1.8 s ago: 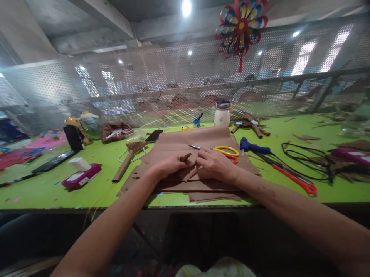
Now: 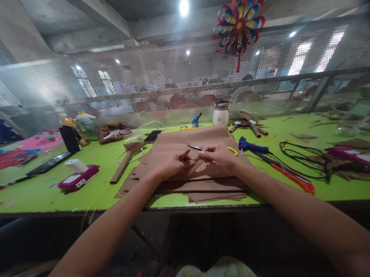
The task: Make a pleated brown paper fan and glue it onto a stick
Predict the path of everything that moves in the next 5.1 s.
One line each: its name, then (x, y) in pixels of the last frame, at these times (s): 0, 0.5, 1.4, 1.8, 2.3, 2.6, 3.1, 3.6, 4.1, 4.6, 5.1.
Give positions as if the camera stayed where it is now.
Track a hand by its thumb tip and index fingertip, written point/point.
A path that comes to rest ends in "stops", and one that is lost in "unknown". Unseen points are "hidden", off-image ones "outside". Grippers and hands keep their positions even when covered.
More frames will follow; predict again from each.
pleated brown paper strip: (195, 160) (194, 168) (193, 167) (195, 167) stops
pleated brown paper bundle: (184, 156) (183, 159) (184, 159) (189, 164) (192, 172) (192, 173) (190, 169) (194, 170) (191, 172) (187, 168) (186, 165)
left hand: (195, 164)/(192, 166) (194, 169)/(194, 169) (191, 164)/(189, 167) (194, 168)/(189, 169) (192, 169)/(190, 169) (189, 170)/(190, 171) (190, 166)/(190, 168) (189, 167)/(190, 169) (187, 169)/(188, 171) (188, 168)/(187, 170) (189, 167)/(186, 170)
right hand: (201, 152)/(205, 158) (201, 169)/(195, 168) (200, 165)/(199, 168) (199, 167)/(198, 169) (202, 168)/(203, 168) (207, 170)/(208, 170) (203, 165)/(202, 166) (206, 166)/(205, 168) (209, 167)/(206, 169) (207, 166)/(208, 168) (206, 165)/(207, 168)

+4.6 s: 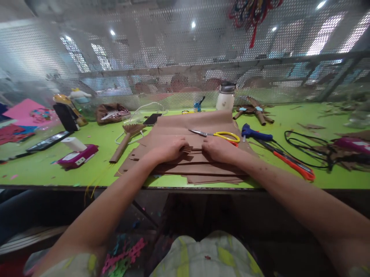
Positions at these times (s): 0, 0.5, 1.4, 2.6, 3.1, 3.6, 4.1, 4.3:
pleated brown paper bundle: (186, 152) (185, 148) (188, 152) (181, 138) stops
left hand: (187, 152)/(186, 154) (187, 151)/(184, 153) (185, 151)/(185, 151) (187, 142)/(187, 147) (194, 147)/(193, 149) (195, 147)/(195, 150) (194, 148)/(190, 151) (196, 147)/(191, 152)
right hand: (206, 151)/(207, 152) (205, 150)/(205, 153) (199, 151)/(198, 151) (202, 150)/(202, 150) (202, 148)/(196, 142) (197, 143)/(199, 147) (201, 142)/(203, 145) (200, 141)/(202, 144)

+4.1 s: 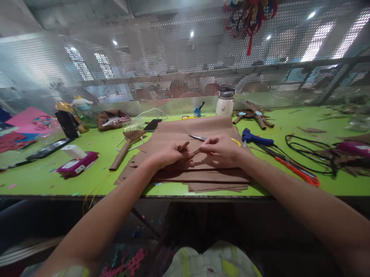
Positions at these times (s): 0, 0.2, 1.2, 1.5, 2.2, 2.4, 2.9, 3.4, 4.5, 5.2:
pleated brown paper strip: (195, 153) (195, 153) (197, 148) (198, 144) (201, 146) (200, 146) (198, 141) (199, 147) (195, 156) (190, 148)
pleated brown paper bundle: (183, 147) (183, 147) (182, 144) (180, 143) (180, 145) (179, 144) (177, 143) (181, 146) (180, 143) (174, 140)
left hand: (195, 155)/(191, 157) (197, 154)/(192, 158) (195, 152)/(190, 153) (191, 151)/(188, 154) (192, 152)/(189, 157) (191, 152)/(189, 157) (191, 149)/(190, 152) (193, 152)/(191, 155) (194, 150)/(190, 151) (188, 146)/(185, 145)
right hand: (202, 148)/(204, 152) (201, 148)/(203, 151) (203, 142)/(206, 144) (213, 130)/(212, 135) (206, 154)/(195, 145) (208, 158)/(195, 144) (209, 139)/(198, 134) (206, 138)/(205, 145) (198, 151)/(202, 156) (220, 139)/(218, 138)

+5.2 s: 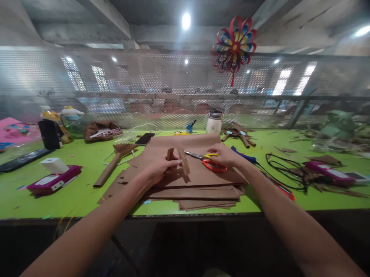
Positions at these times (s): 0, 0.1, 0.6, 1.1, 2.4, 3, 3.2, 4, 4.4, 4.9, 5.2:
pleated brown paper strip: (184, 164) (183, 164) (167, 144) (160, 139) (160, 139) (161, 139) (161, 140) (165, 142) (168, 144) stops
pleated brown paper bundle: (169, 155) (169, 154) (150, 146) (143, 144) (142, 143) (142, 144) (142, 144) (146, 145) (150, 145) stops
scissors with yellow and orange handles: (205, 159) (204, 159) (205, 151) (198, 158) (197, 160) (197, 161) (197, 161) (195, 163) stops
left hand: (182, 162)/(179, 161) (181, 161)/(179, 161) (166, 147)/(164, 148) (158, 143)/(156, 144) (159, 144)/(158, 143) (158, 144)/(157, 143) (159, 144)/(158, 143) (163, 146)/(162, 146) (166, 149)/(164, 147) (168, 150)/(167, 148) (168, 149)/(167, 150)
right hand: (212, 156)/(210, 155) (213, 164)/(210, 161) (206, 160)/(202, 149) (197, 168)/(195, 159) (195, 170)/(193, 159) (194, 171)/(192, 159) (195, 171)/(193, 159) (192, 172)/(190, 162) stops

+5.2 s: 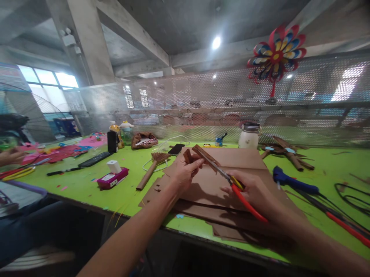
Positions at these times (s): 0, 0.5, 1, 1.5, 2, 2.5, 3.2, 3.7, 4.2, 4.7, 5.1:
pleated brown paper strip: (206, 157) (206, 157) (206, 156) (205, 157) (209, 162) (206, 164) (212, 171) (219, 187) (222, 180) (219, 184) (218, 185)
pleated brown paper bundle: (188, 157) (187, 157) (187, 156) (187, 156) (191, 158) (189, 157) (200, 164) (209, 172) stops
scissors with yellow and orange handles: (230, 179) (228, 180) (227, 180) (227, 180) (228, 180) (232, 178) (241, 176) (246, 174) stops
left hand: (204, 161)/(202, 161) (204, 162)/(200, 160) (204, 162)/(200, 161) (203, 161)/(200, 161) (208, 165)/(205, 164) (206, 164)/(203, 163) (212, 172)/(210, 170) (220, 183)/(221, 183) (224, 186)/(225, 187) (224, 183)/(225, 185) (223, 183)/(226, 185)

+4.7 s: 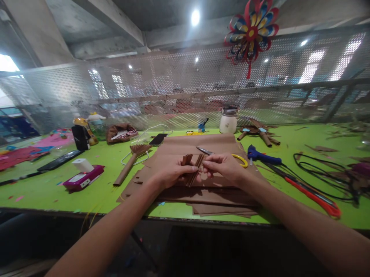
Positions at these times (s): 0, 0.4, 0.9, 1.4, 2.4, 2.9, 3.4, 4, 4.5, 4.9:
right hand: (205, 164)/(203, 169) (204, 164)/(205, 170) (204, 164)/(206, 170) (204, 162)/(203, 169) (206, 164)/(207, 166) (203, 171)/(203, 172) stops

